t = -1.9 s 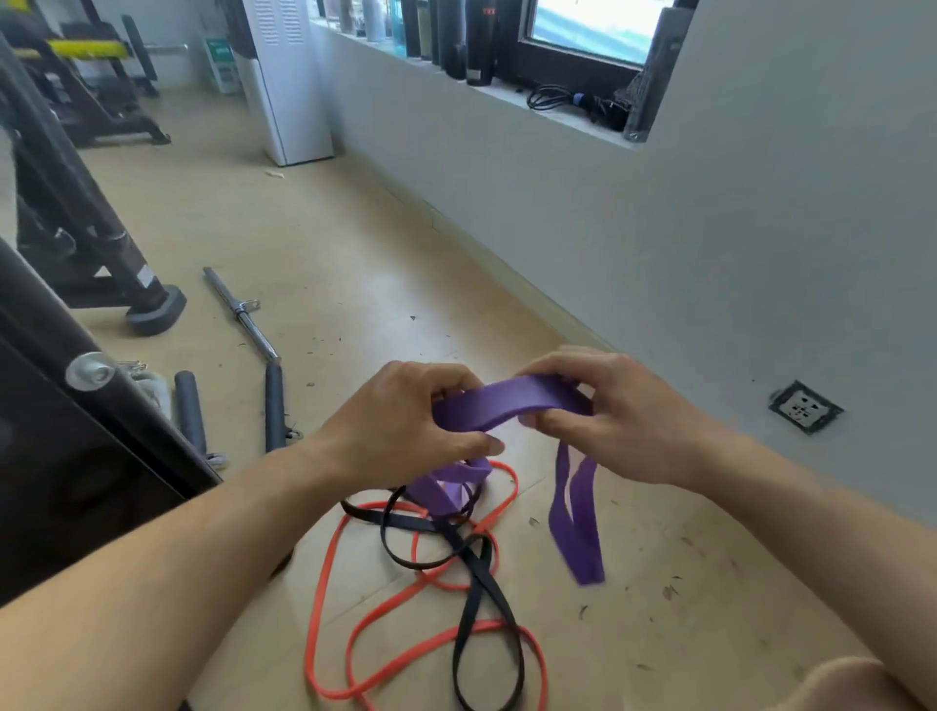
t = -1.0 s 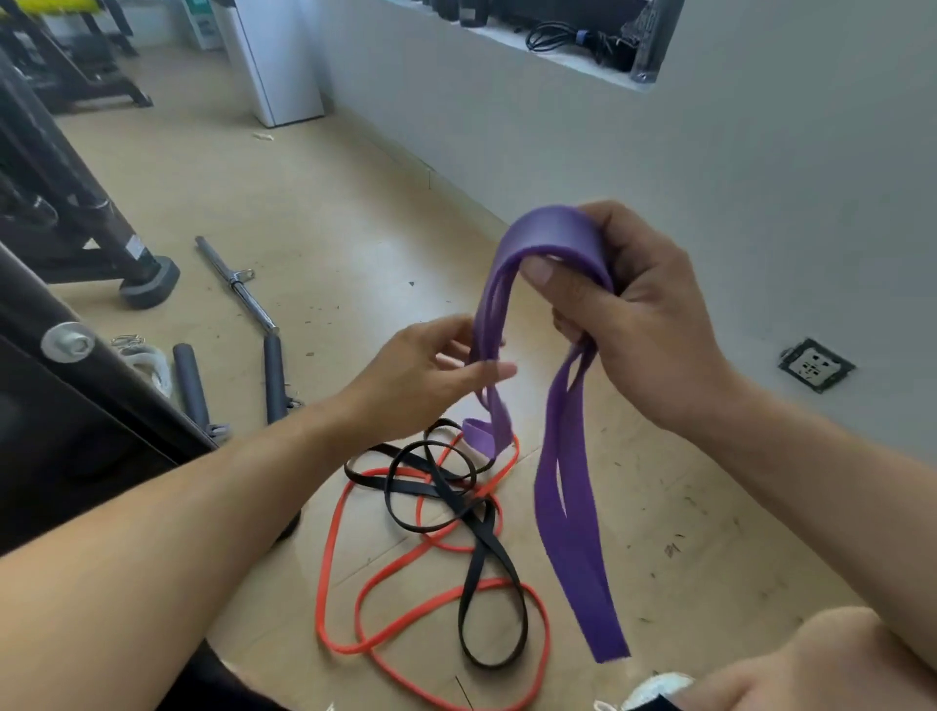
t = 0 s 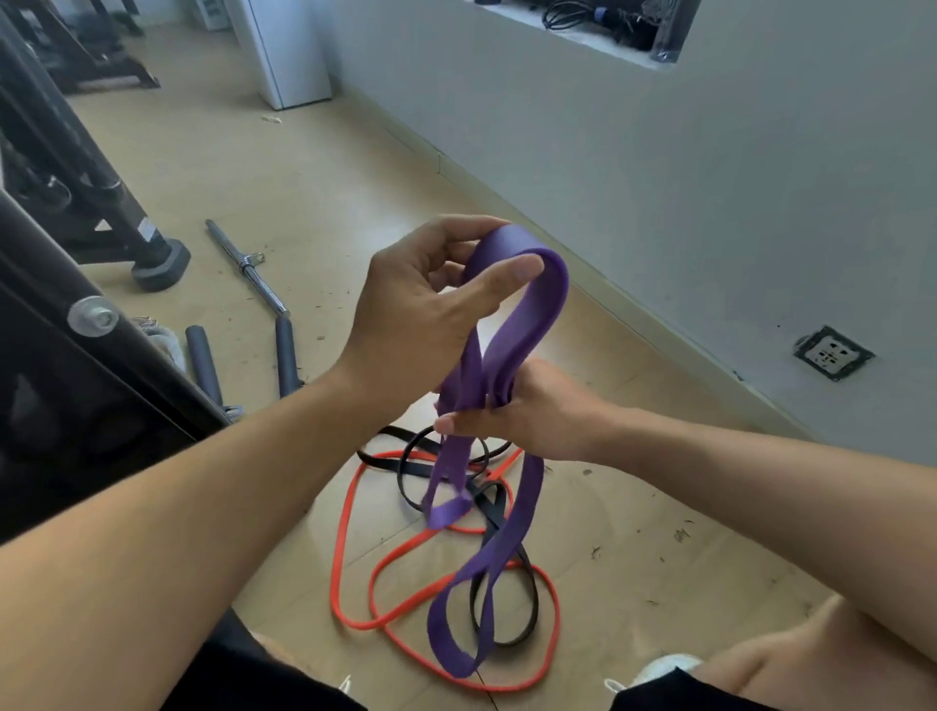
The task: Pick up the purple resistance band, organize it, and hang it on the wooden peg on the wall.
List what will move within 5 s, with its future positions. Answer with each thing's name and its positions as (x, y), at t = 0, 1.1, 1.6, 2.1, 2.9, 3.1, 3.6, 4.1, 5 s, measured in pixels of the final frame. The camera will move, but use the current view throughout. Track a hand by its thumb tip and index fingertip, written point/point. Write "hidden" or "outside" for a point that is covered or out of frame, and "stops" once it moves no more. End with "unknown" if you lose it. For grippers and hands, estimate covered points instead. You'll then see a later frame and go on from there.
purple resistance band: (498, 359) (517, 362) (493, 438) (491, 408) (485, 402) (504, 381) (522, 369) (500, 357) (524, 386)
left hand: (535, 262)/(506, 232) (469, 369)/(476, 352) (483, 464)/(497, 438) (474, 449)/(465, 434) (503, 363)/(510, 431) (500, 406)/(501, 416) (518, 373)/(506, 371) (443, 399)/(426, 396) (534, 377)/(523, 343)
right hand: (434, 419)/(440, 404) (558, 462)/(572, 455) (535, 450)/(515, 434) (528, 418)/(521, 415) (547, 345)/(542, 335) (530, 382)/(528, 357) (516, 429)/(515, 405) (568, 376)/(568, 345) (519, 427)/(507, 364)

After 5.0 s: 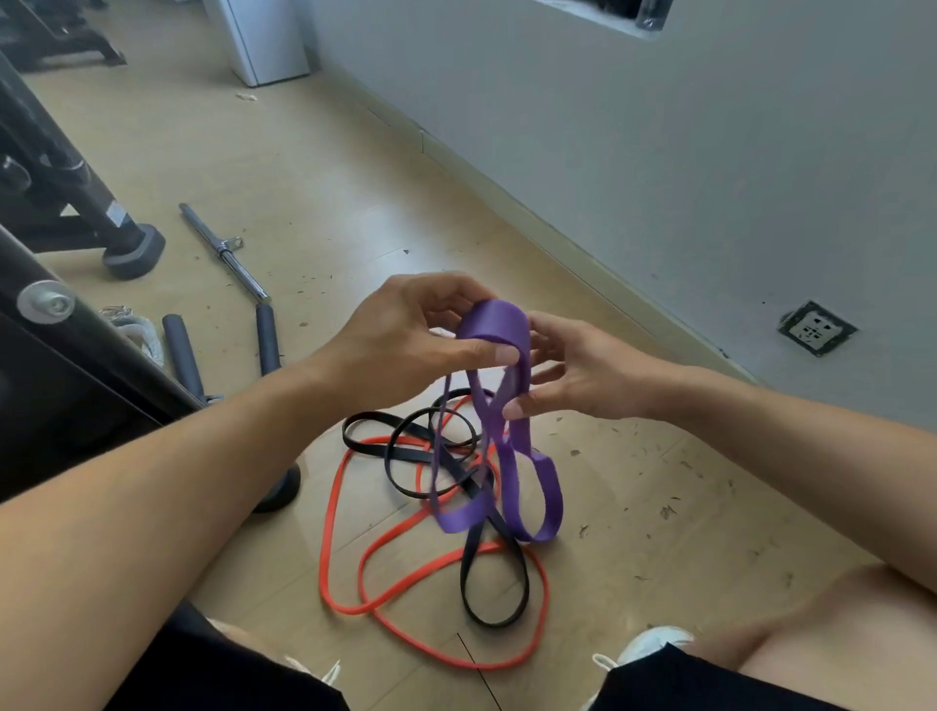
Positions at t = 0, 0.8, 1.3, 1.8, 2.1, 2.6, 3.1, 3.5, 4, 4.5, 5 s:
purple resistance band: (505, 367) (500, 286) (496, 320) (476, 301) (472, 287) (476, 294) (480, 367) (454, 378) (469, 341) (485, 357) (507, 413)
left hand: (513, 356)/(502, 321) (488, 333)/(456, 304) (510, 342)/(492, 299) (489, 328)/(479, 267) (477, 317)/(472, 237) (507, 329)/(501, 246) (509, 272)/(484, 191) (451, 204)/(414, 163) (394, 198)/(363, 164) (357, 215)/(329, 195) (479, 470)/(512, 344)
right hand: (501, 408)/(488, 344) (520, 325)/(526, 276) (501, 349)/(512, 271) (505, 361)/(490, 332) (511, 342)/(487, 302) (488, 378)/(471, 345) (438, 450)/(424, 412) (420, 460)/(443, 421) (467, 386)/(454, 370) (500, 415)/(500, 403) (512, 437)/(514, 428)

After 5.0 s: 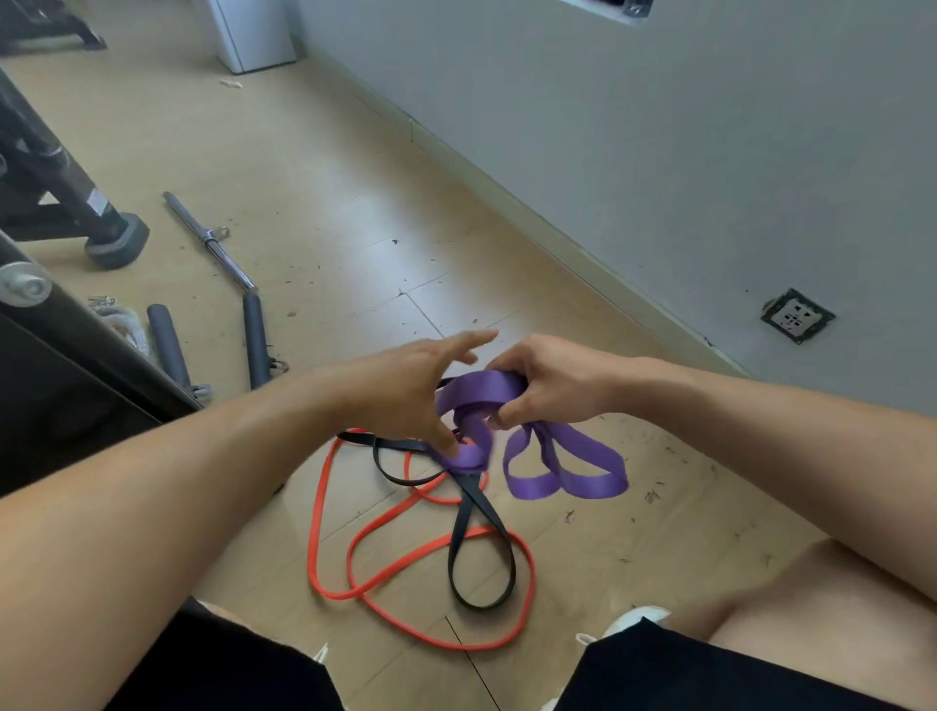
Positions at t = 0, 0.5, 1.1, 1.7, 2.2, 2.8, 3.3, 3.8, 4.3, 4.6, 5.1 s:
purple resistance band: (490, 396) (481, 354) (475, 344) (460, 390) (487, 318) (464, 366) (456, 363) (497, 377) (518, 358) (505, 354) (507, 349)
left hand: (462, 452)/(495, 328) (461, 359)/(460, 333) (459, 373)/(448, 352) (475, 325)/(467, 321) (466, 295)/(461, 294) (458, 257)/(446, 278) (449, 231)/(432, 269) (426, 243)/(429, 287) (522, 404)/(502, 393) (515, 410)/(496, 392) (525, 400)/(502, 379)
right hand: (495, 419)/(497, 411) (483, 393)/(483, 371) (477, 361)/(478, 327) (487, 375)/(475, 345) (495, 346)/(468, 331) (439, 390)/(441, 365) (419, 385)/(428, 365) (464, 380)/(461, 368) (496, 315)/(500, 322) (478, 308)/(482, 316) (465, 300)/(478, 301)

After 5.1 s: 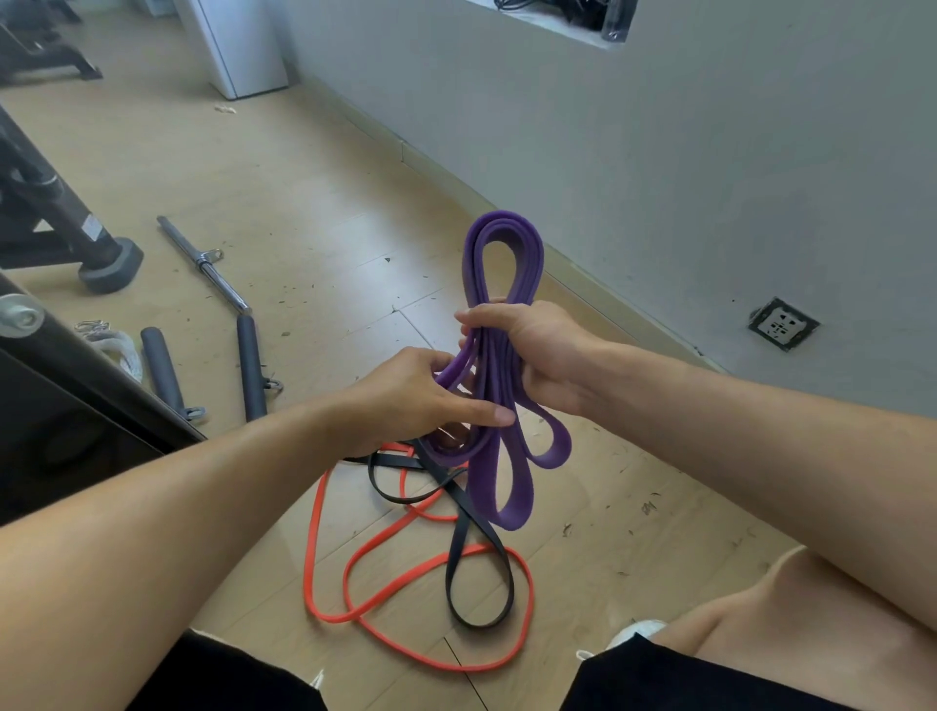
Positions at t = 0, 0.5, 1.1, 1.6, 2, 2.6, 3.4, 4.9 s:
purple resistance band: (495, 367) (460, 358) (453, 360) (443, 338) (439, 353) (437, 342) (419, 339) (435, 391)
left hand: (513, 416)/(491, 396) (499, 378)/(485, 370) (474, 346)/(465, 367) (450, 322)/(454, 342) (453, 322)/(448, 358) (444, 313)/(439, 372) (464, 336)/(457, 381) (448, 453)/(431, 426)
right hand: (453, 319)/(466, 319) (442, 275)/(431, 348) (479, 405)/(464, 361) (440, 411)/(432, 341) (434, 421)/(424, 353) (462, 380)/(452, 333) (436, 406)/(401, 358) (504, 356)/(490, 314)

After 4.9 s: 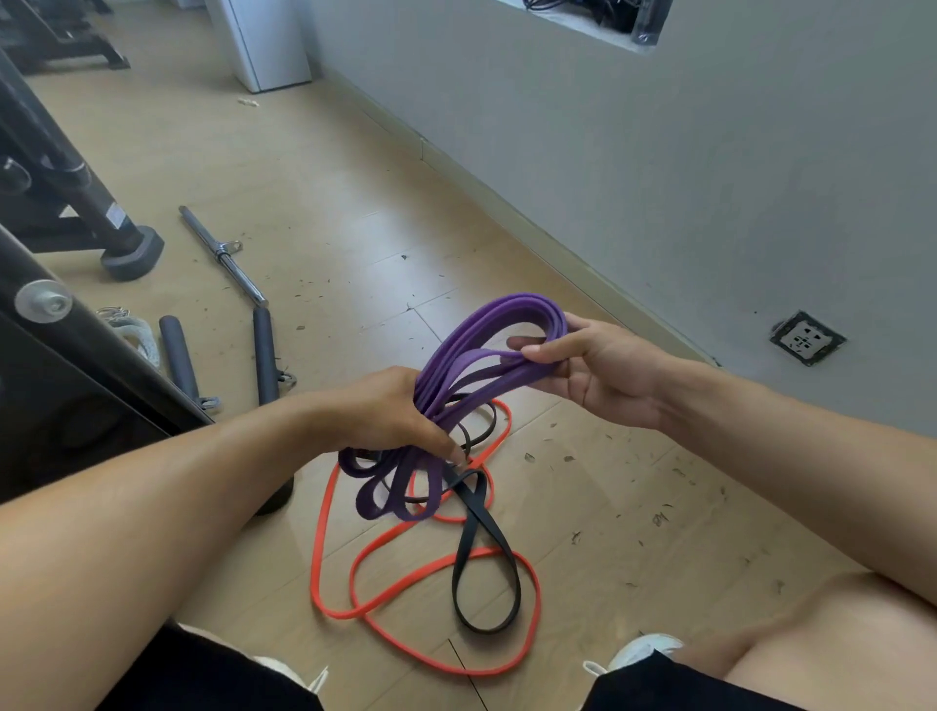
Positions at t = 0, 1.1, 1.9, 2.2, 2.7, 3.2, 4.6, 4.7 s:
purple resistance band: (454, 393) (504, 356) (481, 347) (481, 330) (475, 340) (492, 339) hidden hidden
left hand: (465, 456)/(448, 428) (497, 375)/(474, 314) (480, 375)/(462, 343) (472, 360)/(461, 328) (493, 357)/(475, 327) (487, 366)/(473, 342) unknown
right hand: (525, 360)/(512, 318) (514, 347)/(511, 296) (515, 371)/(495, 324) (509, 345)/(497, 291) (497, 372)/(489, 317) (501, 366)/(498, 337) unknown

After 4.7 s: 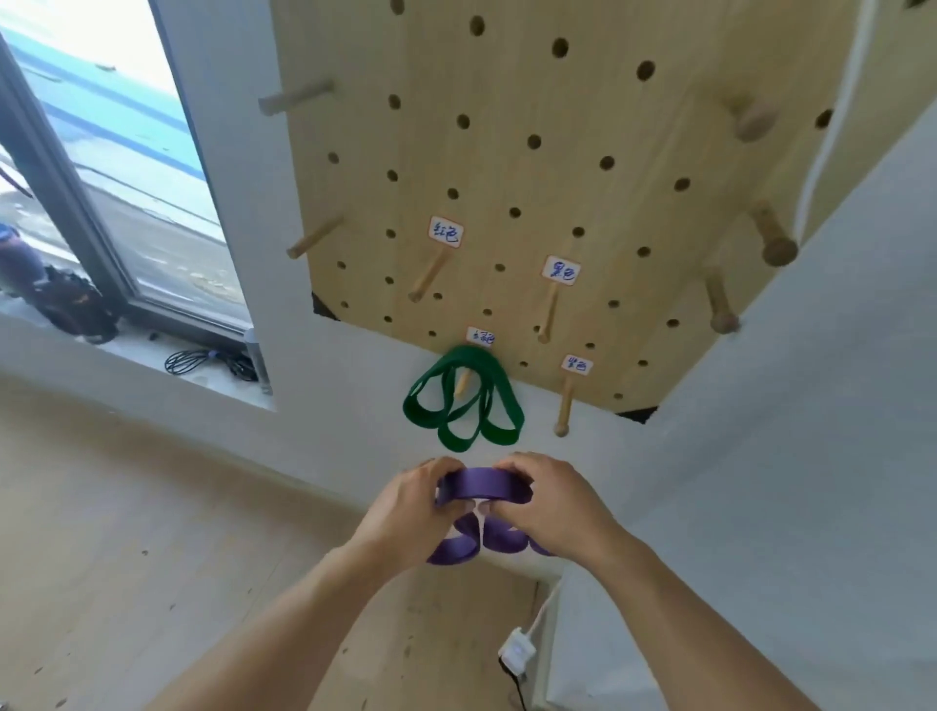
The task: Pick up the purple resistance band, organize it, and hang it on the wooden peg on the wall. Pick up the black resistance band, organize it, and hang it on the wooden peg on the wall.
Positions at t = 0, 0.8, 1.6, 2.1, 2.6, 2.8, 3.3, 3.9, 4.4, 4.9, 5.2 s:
purple resistance band: (483, 491) (557, 437) (569, 402) (548, 412) (532, 439) (535, 442) (534, 437) (507, 453) hidden hidden hidden
left hand: (462, 500)/(466, 483) (549, 486)/(531, 425) (563, 455)/(549, 404) (498, 465)/(480, 426) (444, 504)/(427, 470) (437, 504)/(420, 471) (440, 508)/(423, 480) outside/(230, 699) outside outside outside/(226, 710)
right hand: (482, 509)/(487, 479) (547, 430)/(558, 419) (561, 407)/(567, 385) (565, 402)/(565, 377) (535, 405)/(521, 382) (548, 417)/(541, 415) (534, 411)/(524, 391) (288, 647)/(282, 623) outside outside outside

